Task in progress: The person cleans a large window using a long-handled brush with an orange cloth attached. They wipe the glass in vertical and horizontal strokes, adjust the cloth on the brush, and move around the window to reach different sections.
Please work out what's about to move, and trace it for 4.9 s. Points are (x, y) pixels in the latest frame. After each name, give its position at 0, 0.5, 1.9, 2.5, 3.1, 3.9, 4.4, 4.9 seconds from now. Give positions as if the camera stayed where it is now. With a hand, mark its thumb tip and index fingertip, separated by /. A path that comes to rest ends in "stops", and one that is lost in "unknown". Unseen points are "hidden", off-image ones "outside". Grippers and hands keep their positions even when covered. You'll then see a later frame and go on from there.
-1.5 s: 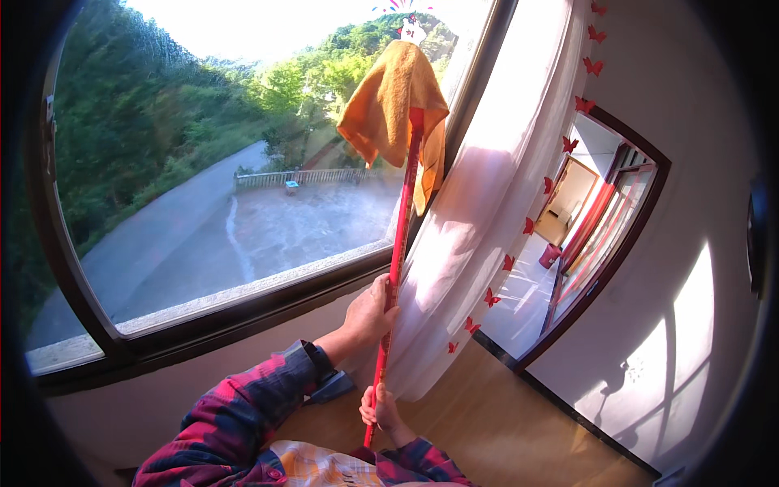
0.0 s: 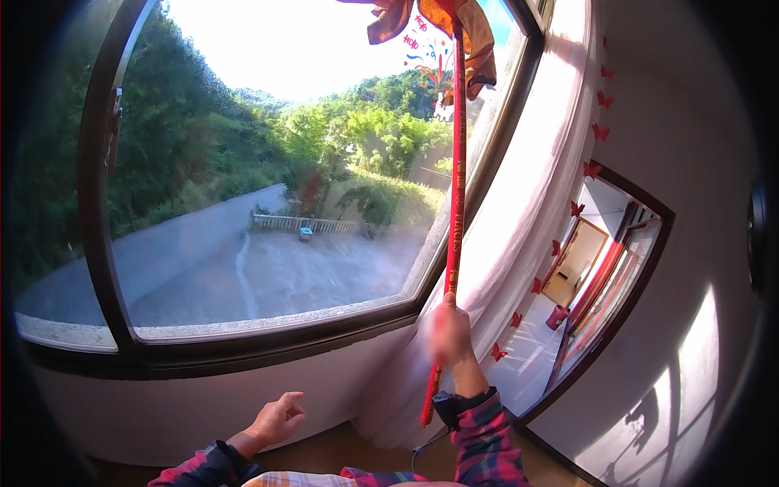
red long-handled broom: (458, 189) (441, 149) (238, 380) hidden hidden (105, 396) (155, 361) (253, 223)
orange cloth: (444, 24) outside (181, 269) hidden hidden (99, 248) (172, 196) (271, 50)
sliding window pane with bear sticker: (55, 183) (55, 183) (55, 183) hidden hidden (188, 84) (264, 91) (297, 121)
left hand: (304, 417)/(301, 397) (293, 418)/(289, 396) (275, 435)/(278, 434) unknown
right hand: (453, 292)/(441, 320) (420, 240)/(411, 273) (335, 486)/(339, 486) (105, 279)/(91, 233) (146, 263)/(133, 219) (343, 257)/(369, 230) (335, 306)/(345, 282) (263, 459)/(253, 435)

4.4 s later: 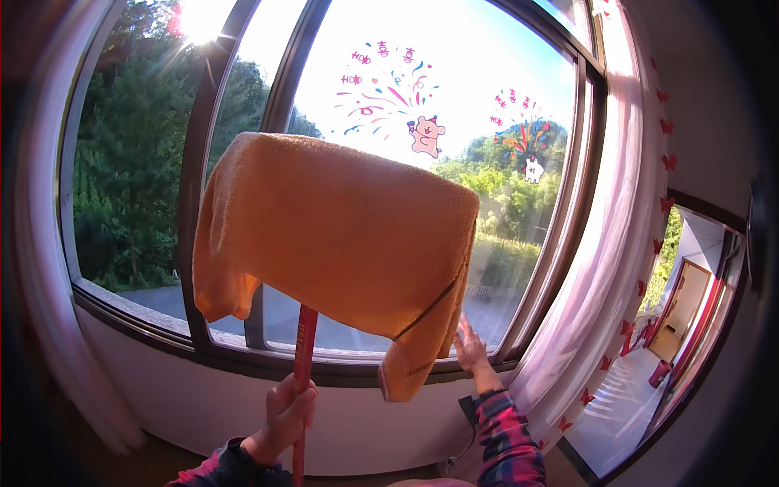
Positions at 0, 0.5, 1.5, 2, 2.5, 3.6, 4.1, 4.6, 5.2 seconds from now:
red long-handled broom: (304, 341) (392, 264) (412, 189) (400, 224) (384, 162) (496, 195) (564, 216) (566, 305) (573, 202)
orange cloth: (341, 237) (398, 143) (376, 13) (386, 69) outside (513, 31) (560, 72) (568, 165) (567, 78)
sliding window pane with bear sticker: (396, 170) (419, 198) stops
left hand: (310, 388)/(316, 393) (399, 310)/(394, 301) (269, 395)/(264, 380) (241, 406)/(238, 394) (234, 411)/(234, 402) (237, 402)/(243, 401) (256, 404)/(265, 405) (265, 403)/(274, 407) (256, 413)/(265, 413)
right hand: (447, 340)/(459, 322) (350, 454)/(347, 437) (409, 297)/(403, 310) (382, 364)/(376, 374) (375, 230)/(376, 253) (493, 236)/(476, 257) (566, 251)/(550, 274) (558, 369)/(539, 389) (578, 237)/(563, 263)

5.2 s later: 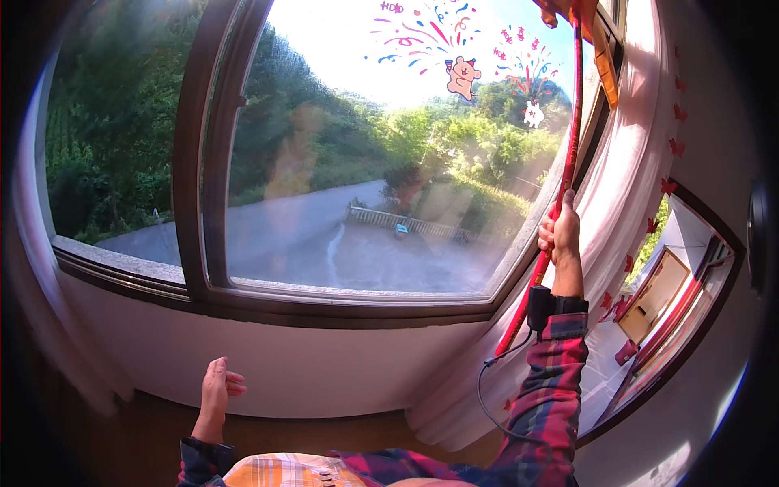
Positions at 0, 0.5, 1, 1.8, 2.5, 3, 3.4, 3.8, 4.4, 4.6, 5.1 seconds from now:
red long-handled broom: (572, 152) (443, 153) (366, 281) (265, 258) (274, 54) (225, 69) (188, 157) (148, 142) (82, 63) (98, 21) hidden
orange cloth: (584, 24) outside (332, 153) (237, 157) outside outside (198, 29) outside hidden hidden hidden
left hand: (217, 361)/(227, 359) (201, 362)/(210, 358) (234, 383)/(231, 369) (282, 326)/(285, 320) (193, 300)/(191, 259) (136, 272)/(144, 237) (179, 266)/(194, 258) (133, 244)/(146, 256) (49, 175)/(60, 146) (39, 242)/(50, 223) unknown
right hand: (572, 191)/(553, 215) (447, 277)/(433, 300) (369, 422)/(372, 423) (309, 425)/(311, 435) (266, 161)/(258, 194) (208, 205)/(202, 234) (206, 350)/(205, 367) (186, 362)/(189, 381) (91, 282)/(96, 304) (73, 176)/(72, 200) (104, 9)/outside

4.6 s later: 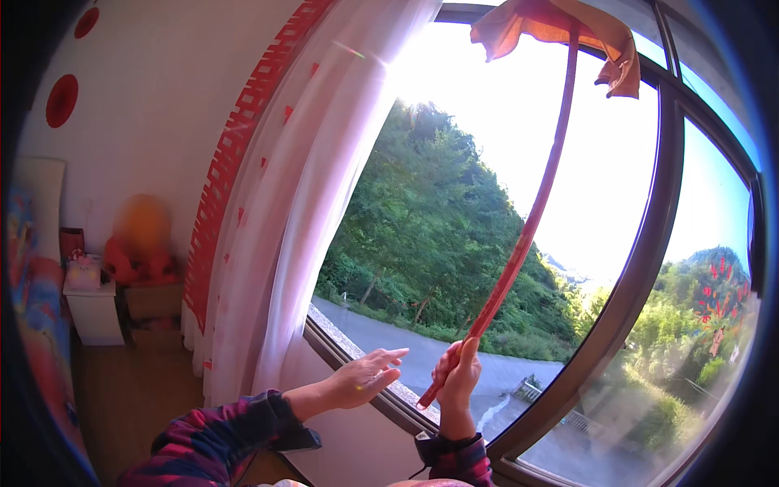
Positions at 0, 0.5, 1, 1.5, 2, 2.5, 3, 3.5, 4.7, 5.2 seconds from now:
red long-handled broom: (543, 195) (560, 125) (523, 103) (470, 48) (456, 75) (512, 82) (588, 61) (564, 103) (629, 96) (619, 71)
orange cloth: (562, 27) (552, 11) (524, 11) outside (437, 6) (504, 9) (572, 6) (548, 21) (587, 21) (576, 11)
sheer pink curtain with red banner trim: (280, 201) (280, 201) (280, 201) (250, 158) (309, 173) stops
left hand: (398, 372)/(403, 350) (265, 356)/(271, 357) (348, 348)/(348, 325) (273, 235)/(254, 207) (306, 267)/(295, 231) (334, 353)/(338, 342) (333, 362)/(335, 348) (393, 305)/(416, 296) (408, 365)/(422, 343) (347, 373)/(343, 362)
right hand: (480, 341)/(453, 353) (552, 186)/(558, 173) (525, 148)/(528, 138) (478, 72)/(481, 71) (463, 104)/(473, 97) (515, 123)/(519, 116) (603, 100)/(594, 112) (570, 150)/(567, 143) (638, 150)/(651, 134) (632, 114)/(644, 104)

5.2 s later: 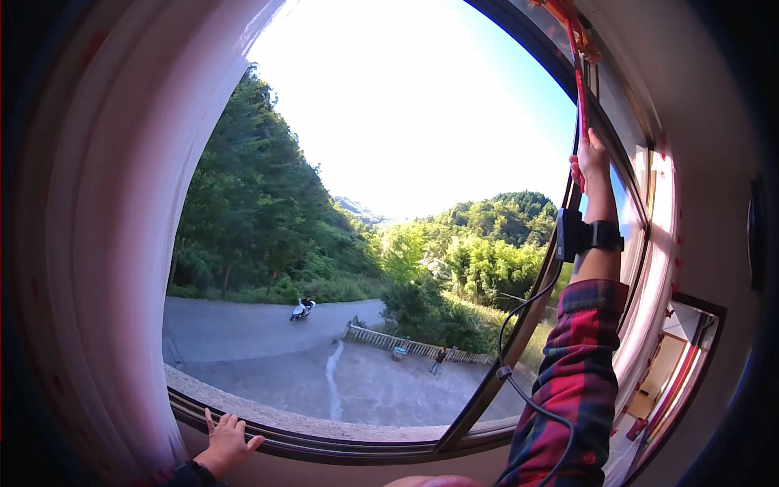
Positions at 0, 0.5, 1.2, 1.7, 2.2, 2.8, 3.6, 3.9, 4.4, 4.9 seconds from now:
red long-handled broom: (582, 91) (575, 60) hidden hidden hidden (423, 16) (450, 80) (400, 225) (307, 307) (322, 356)
orange cloth: (572, 24) (549, 6) hidden hidden hidden hidden hidden hidden hidden (234, 174)
sheer pink curtain with red banner trim: (122, 231) (122, 231) (122, 231) (36, 321) (36, 250) hidden hidden (113, 382) stops
left hand: (263, 442)/(242, 426) (264, 442)/(248, 424) (260, 433)/(242, 408) (123, 323)/(88, 288) (83, 300)/(53, 273) unknown
right hand: (584, 134)/(590, 126) (587, 93)/(586, 91) (534, 65)/(538, 69) unknown

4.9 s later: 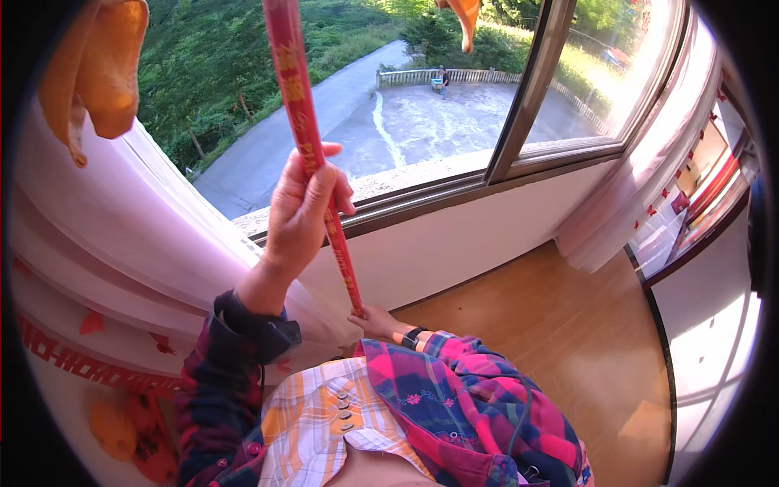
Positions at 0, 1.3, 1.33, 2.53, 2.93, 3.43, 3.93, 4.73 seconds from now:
red long-handled broom: (301, 116) (568, 213) (569, 206) (546, 265) (546, 322) (535, 382) (547, 318) (419, 290)
orange cloth: (97, 61) (554, 105) (555, 95) (518, 164) (515, 191) (464, 211) (394, 291) (381, 309)
left hand: (322, 168)/(336, 150) (530, 167)/(482, 92) (535, 161)/(491, 91) (484, 130)/(491, 142) (472, 125)/(490, 135) (430, 142)/(467, 154) (358, 241)/(377, 253) (402, 283)/(400, 291)
right hand: (347, 316)/(353, 311) (541, 294)/(533, 303) (544, 290)/(535, 300) (540, 346)/(531, 360) (557, 394)/(559, 404) (546, 397)/(559, 401) (520, 320)/(521, 323) (427, 327)/(430, 327)

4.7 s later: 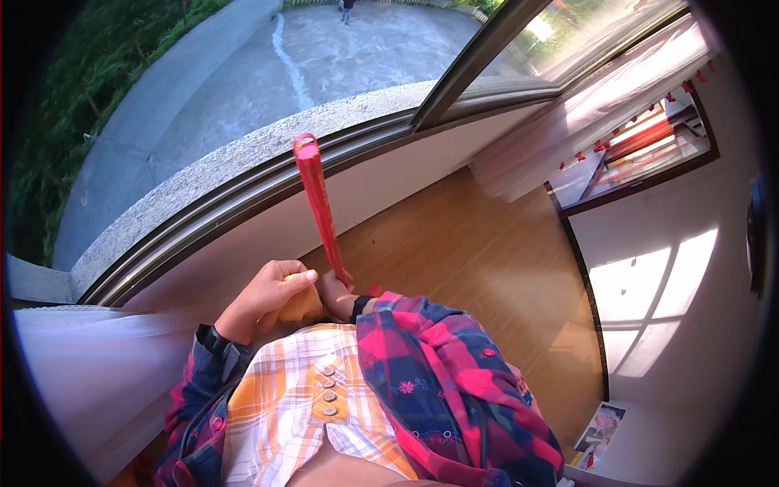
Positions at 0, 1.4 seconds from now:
red long-handled broom: (331, 250) (311, 256)
orange cloth: (296, 310) (255, 309)
left hand: (315, 276)/(313, 281) (258, 288)/(256, 283)
right hand: (347, 292)/(350, 291) (298, 260)/(307, 257)

